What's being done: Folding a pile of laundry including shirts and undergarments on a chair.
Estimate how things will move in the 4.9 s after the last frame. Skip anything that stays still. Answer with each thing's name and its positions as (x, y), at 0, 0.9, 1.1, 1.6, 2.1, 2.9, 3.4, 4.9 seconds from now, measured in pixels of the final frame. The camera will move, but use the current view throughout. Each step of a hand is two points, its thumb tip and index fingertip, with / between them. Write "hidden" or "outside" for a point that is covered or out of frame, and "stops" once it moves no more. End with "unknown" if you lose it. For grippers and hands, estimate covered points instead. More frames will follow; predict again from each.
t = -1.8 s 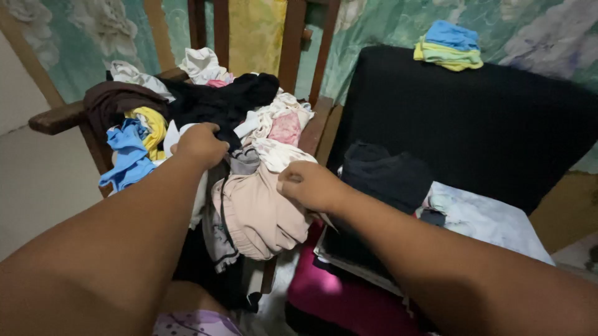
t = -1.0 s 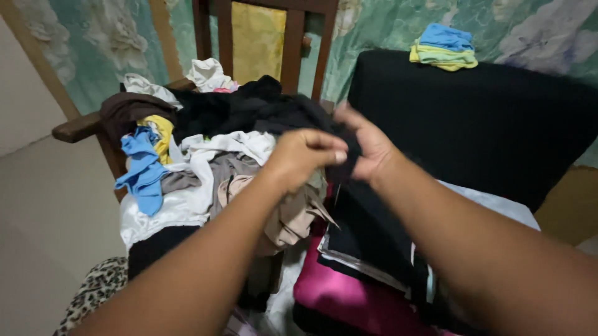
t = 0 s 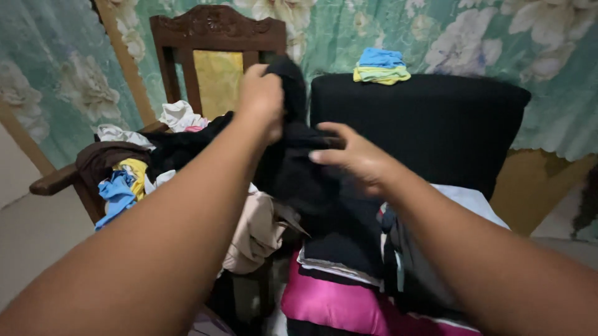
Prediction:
black T-shirt with gold print: (299, 159) (391, 173) (402, 174) (399, 153) (424, 112) (461, 247) (451, 242) (399, 229)
left hand: (278, 78)/(284, 68) (353, 90)/(345, 75) (372, 114)/(363, 91) (340, 55)/(340, 41) (321, 106)/(353, 95) (385, 163)/(413, 175) (373, 174)/(406, 186) (297, 132)/(305, 137)
right hand: (324, 156)/(326, 128) (429, 132)/(441, 126) (461, 130)/(470, 126) (481, 169)/(481, 161) (568, 92)/(544, 79) (572, 170)/(541, 153) (523, 185)/(496, 184) (517, 227)/(516, 209)

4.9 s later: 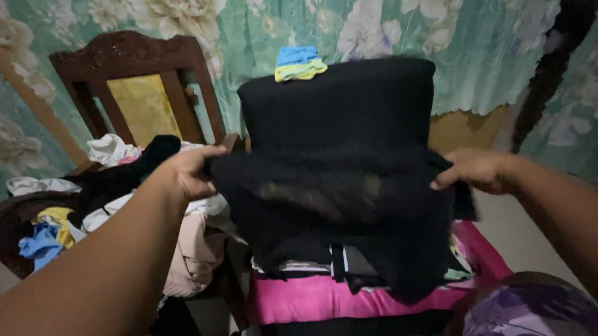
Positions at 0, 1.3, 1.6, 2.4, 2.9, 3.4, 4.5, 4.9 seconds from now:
black T-shirt with gold print: (336, 210) (331, 201) (353, 140) (371, 223) (365, 96) (367, 206) (352, 223) (345, 219)
left hand: (221, 143)/(231, 146) (206, 137)/(224, 142) (207, 66)/(222, 68) (258, 203)/(264, 203) (220, 54)/(226, 52) (260, 219)/(263, 221) (275, 226)/(260, 213) (285, 206)/(275, 191)
right hand: (432, 182)/(432, 166) (431, 147)/(418, 151) (465, 72)/(449, 78) (478, 185)/(483, 189) (520, 47)/(513, 49) (486, 172)/(490, 189) (405, 186)/(417, 177) (308, 192)/(311, 191)

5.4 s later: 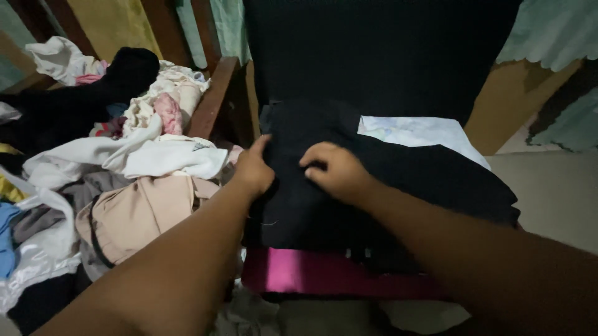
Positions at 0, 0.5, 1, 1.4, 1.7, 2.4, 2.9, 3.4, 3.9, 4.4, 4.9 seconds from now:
black T-shirt with gold print: (374, 196) (385, 196) (379, 201) (370, 196) (377, 199) (372, 187) (372, 184) (373, 187) (377, 195) (383, 198) (385, 196)
left hand: (266, 173)/(269, 136) (259, 202)/(268, 176) (260, 181)/(258, 179) (304, 135)/(292, 112) (307, 130)/(286, 111) (273, 102)/(276, 102) (260, 122)/(264, 106) (262, 150)/(266, 148) (276, 177)/(252, 178) (277, 188)/(263, 178) (279, 191)/(265, 180)
right hand: (307, 174)/(302, 166) (312, 217)/(304, 208) (339, 181)/(339, 175) (412, 153)/(411, 137) (422, 163)/(417, 142) (455, 162)/(460, 151) (502, 176)/(511, 171) (498, 173)/(496, 184) (480, 186)/(495, 177) (492, 179)/(508, 178) (508, 175)/(496, 186)

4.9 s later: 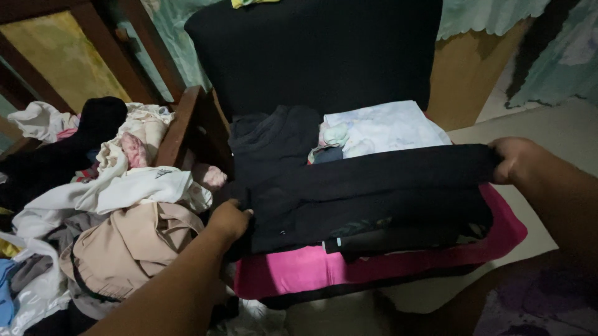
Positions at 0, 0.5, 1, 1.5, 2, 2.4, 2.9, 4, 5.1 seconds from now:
black T-shirt with gold print: (360, 194) (349, 198) (342, 203) (350, 198) (352, 190) (368, 187) (360, 189) (289, 203) (179, 186)
left hand: (251, 212)/(237, 203) (241, 205)/(226, 199) (230, 186)/(226, 179) (276, 201)/(264, 174) (356, 226)/(354, 196) (422, 218)/(409, 170) (426, 161)/(416, 153) (229, 184)/(254, 181) (200, 184)/(222, 176)
right hand: (478, 147)/(470, 160) (451, 143)/(464, 134) (281, 207)/(280, 203) (389, 179)/(398, 170) (472, 172)/(479, 178) (489, 165)/(486, 164) (451, 182)/(454, 167) (272, 205)/(270, 183) (170, 189)/(180, 165)

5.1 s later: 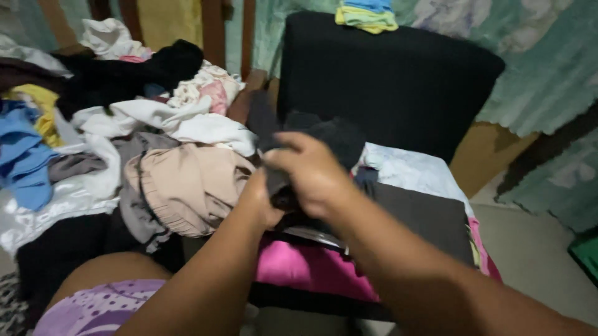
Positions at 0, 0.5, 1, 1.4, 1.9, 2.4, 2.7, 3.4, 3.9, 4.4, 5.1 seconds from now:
black T-shirt with gold print: (276, 154) (250, 149) (405, 171) (438, 231) (427, 239) (446, 242) (431, 235) stops
beige shorts: (194, 189) (194, 189) (194, 189) (194, 189) (194, 189) (194, 189) (194, 189) (194, 189) (191, 192) (208, 188) (241, 197)
white garment with small logo: (182, 124) (182, 124) (182, 124) (182, 124) (182, 124) (182, 124) (182, 124) (182, 124) (182, 124) (182, 124) (210, 126)
left hand: (275, 160)/(290, 162) (237, 152)/(262, 137) (348, 133)/(379, 134) (378, 208)/(375, 220) (360, 238)/(363, 231) (389, 251)/(395, 212) (377, 249)/(375, 226) (207, 141)/(193, 118) (153, 163)/(146, 158) (150, 154)/(155, 140) (207, 127)/(208, 111)
right hand: (274, 153)/(280, 136) (343, 159)/(339, 168) (460, 175)/(445, 170) (481, 238)/(470, 235) (483, 265)/(486, 262) (444, 225)/(478, 205) (411, 247)/(429, 225) (318, 185)/(321, 169) (191, 195)/(202, 158) (256, 144)/(253, 144) (293, 152)/(290, 155)

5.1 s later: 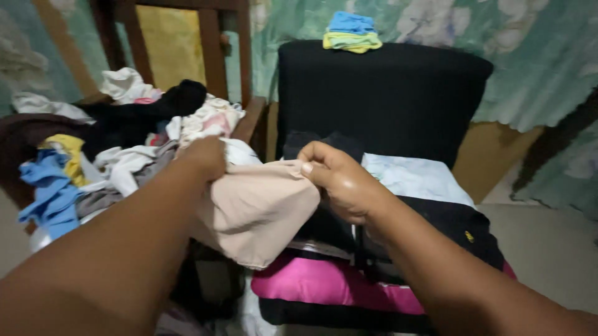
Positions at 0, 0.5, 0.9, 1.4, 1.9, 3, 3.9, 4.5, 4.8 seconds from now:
beige shorts: (260, 210) (263, 205) (270, 214) (289, 184) (312, 162) (276, 200) (365, 180) (352, 173) (365, 172)
white garment with small logo: (229, 151) (153, 134) (128, 158) (128, 158) (128, 158) (128, 158) (128, 158) hidden hidden
white patterned garment: (194, 126) (194, 126) (194, 126) (194, 126) (194, 126) (193, 130) (222, 146) (162, 151) (162, 151)
left hand: (227, 152)/(226, 138) (144, 125)/(133, 119) (218, 161)/(222, 160) (178, 187)/(169, 180) (182, 170)/(182, 162) (230, 157)/(233, 133) (200, 146)/(194, 135) (246, 183)/(238, 166) (339, 161)/(328, 138)
right hand: (299, 167)/(298, 169) (336, 167)/(326, 165) (319, 191)/(313, 190) (387, 144)/(378, 144) (414, 109)/(411, 107) (280, 165)/(277, 150) (391, 141)/(390, 122) (377, 136)/(375, 123) (388, 138)/(366, 128)

